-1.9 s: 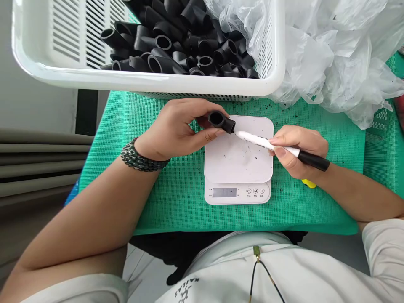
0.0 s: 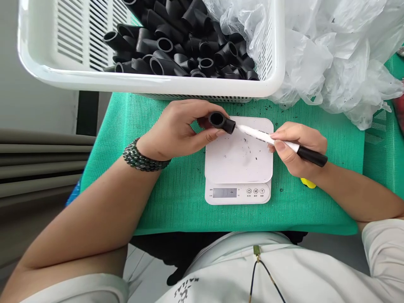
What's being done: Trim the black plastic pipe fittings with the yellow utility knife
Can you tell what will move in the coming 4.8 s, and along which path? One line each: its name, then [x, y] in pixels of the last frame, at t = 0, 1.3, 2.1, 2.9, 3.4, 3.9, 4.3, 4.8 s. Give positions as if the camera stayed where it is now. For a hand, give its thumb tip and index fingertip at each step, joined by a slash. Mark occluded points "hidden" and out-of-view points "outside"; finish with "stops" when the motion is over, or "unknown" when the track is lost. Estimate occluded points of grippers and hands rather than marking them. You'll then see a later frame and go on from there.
right hand: [274, 146]/[268, 144] [271, 149]/[265, 144] [274, 152]/[268, 151] [272, 146]/[267, 147] [272, 151]/[265, 149] [272, 150]/[266, 151] [273, 152]/[265, 153] [272, 149]/[265, 148]

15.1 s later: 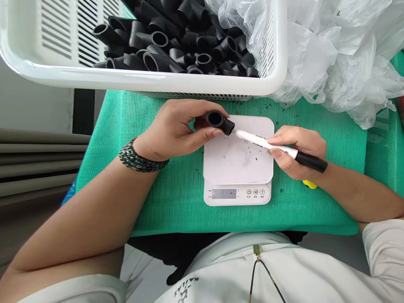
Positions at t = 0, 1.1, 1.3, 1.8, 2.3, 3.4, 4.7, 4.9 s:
black plastic pipe fitting: [220, 122] [220, 122] [220, 122] [221, 122] [210, 122] [229, 138] [223, 127] [217, 133]
white marker with black cap: [280, 149] [280, 148] [281, 148] [278, 154] [292, 135] [290, 157] [296, 153] [318, 150]
left hand: [225, 132]/[226, 119] [226, 133]/[227, 120] [226, 133]/[226, 120] [226, 133]/[227, 120] [219, 136]/[212, 120] [230, 145]/[238, 130] [226, 133]/[232, 118] [224, 139]/[228, 127]
right hand: [270, 151]/[266, 149] [270, 151]/[266, 148] [272, 153]/[265, 148] [272, 159]/[264, 161] [296, 159]/[293, 130] [274, 160]/[273, 156] [282, 160]/[279, 143] [297, 156]/[304, 134]

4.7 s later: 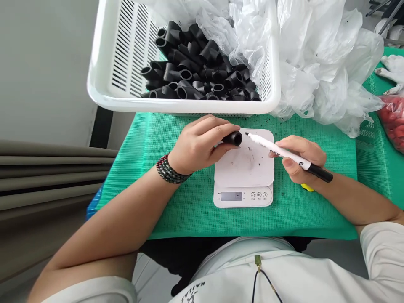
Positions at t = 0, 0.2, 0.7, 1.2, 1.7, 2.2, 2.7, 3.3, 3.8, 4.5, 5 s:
black plastic pipe fitting: [232, 138] [228, 143] [238, 147] [242, 156] [245, 159] [240, 153] [238, 149] [236, 153] [239, 158] [240, 158] [243, 160]
white marker with black cap: [288, 156] [303, 152] [328, 155] [313, 167] [306, 175] [313, 169] [307, 165] [302, 167] stops
left hand: [234, 143]/[238, 131] [233, 147]/[236, 137] [247, 156]/[248, 143] [247, 162]/[248, 151] [251, 166]/[249, 154] [245, 159]/[247, 149] [248, 155]/[242, 140] [249, 162]/[247, 149] [251, 164]/[251, 155] [251, 163]/[250, 152] [250, 163]/[252, 155]
right hand: [279, 162]/[275, 148] [289, 157]/[292, 141] [291, 150]/[288, 142] [280, 160]/[283, 160] [271, 165]/[272, 169] [288, 160]/[286, 164] [282, 154]/[280, 159] [272, 159]/[270, 156] [273, 161]/[269, 160] [276, 155]/[273, 157] [276, 156]/[272, 157]

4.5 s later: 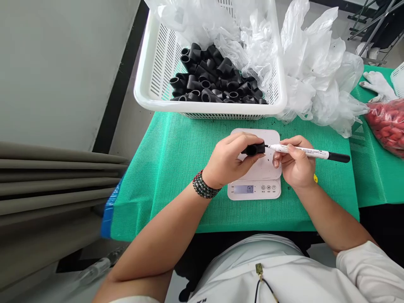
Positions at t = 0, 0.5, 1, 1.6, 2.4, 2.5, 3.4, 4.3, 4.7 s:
white marker with black cap: [307, 152] [307, 153] [310, 150] [309, 157] [312, 162] [312, 163] [313, 163] [314, 170] [313, 170]
left hand: [263, 154]/[262, 144] [263, 153]/[264, 146] [257, 148]/[252, 142] [261, 150]/[254, 140] [264, 150]/[259, 144] [264, 150]/[259, 144] [264, 152]/[259, 145] [267, 156]/[261, 149] [264, 155]/[260, 145]
right hand: [286, 143]/[282, 148] [286, 144]/[281, 147] [291, 140]/[286, 141] [286, 150]/[284, 145] [283, 152]/[282, 152] [283, 153]/[282, 153] [285, 152]/[283, 153] [283, 159]/[282, 159] [282, 160]/[281, 159]

